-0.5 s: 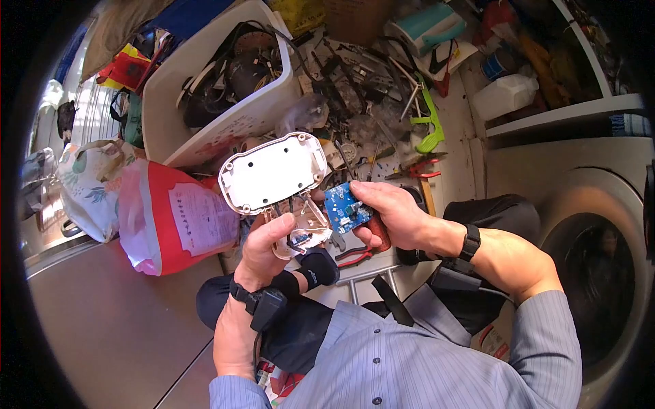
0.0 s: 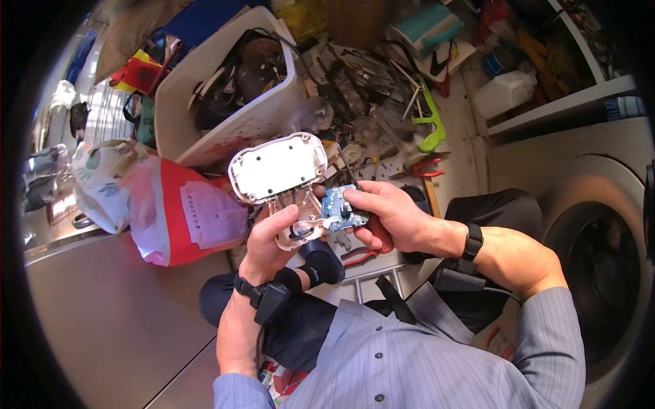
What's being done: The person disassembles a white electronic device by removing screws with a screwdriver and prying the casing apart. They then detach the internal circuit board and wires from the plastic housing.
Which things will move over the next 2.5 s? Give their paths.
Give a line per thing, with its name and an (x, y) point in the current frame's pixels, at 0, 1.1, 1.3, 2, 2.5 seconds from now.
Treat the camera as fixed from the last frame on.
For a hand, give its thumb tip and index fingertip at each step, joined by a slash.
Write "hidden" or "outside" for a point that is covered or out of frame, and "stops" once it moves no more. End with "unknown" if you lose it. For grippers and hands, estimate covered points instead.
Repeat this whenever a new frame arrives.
white plastic device housing: (280, 180) (217, 285) (233, 221) (229, 223) (248, 225)
blue circuit board: (343, 208) (309, 258) (304, 216) (295, 203) (300, 196)
red-handled screwdriver: (368, 211) (360, 255) (343, 213) (323, 190) (349, 184)
left hand: (289, 205)/(308, 178) (285, 316)/(269, 259) (281, 255)/(267, 202) (276, 253)/(268, 216) (295, 243)/(287, 231)
right hand: (347, 187)/(345, 208) (323, 249)/(321, 244) (312, 205)/(316, 214) (296, 232)/(307, 215) (304, 216)/(332, 187)

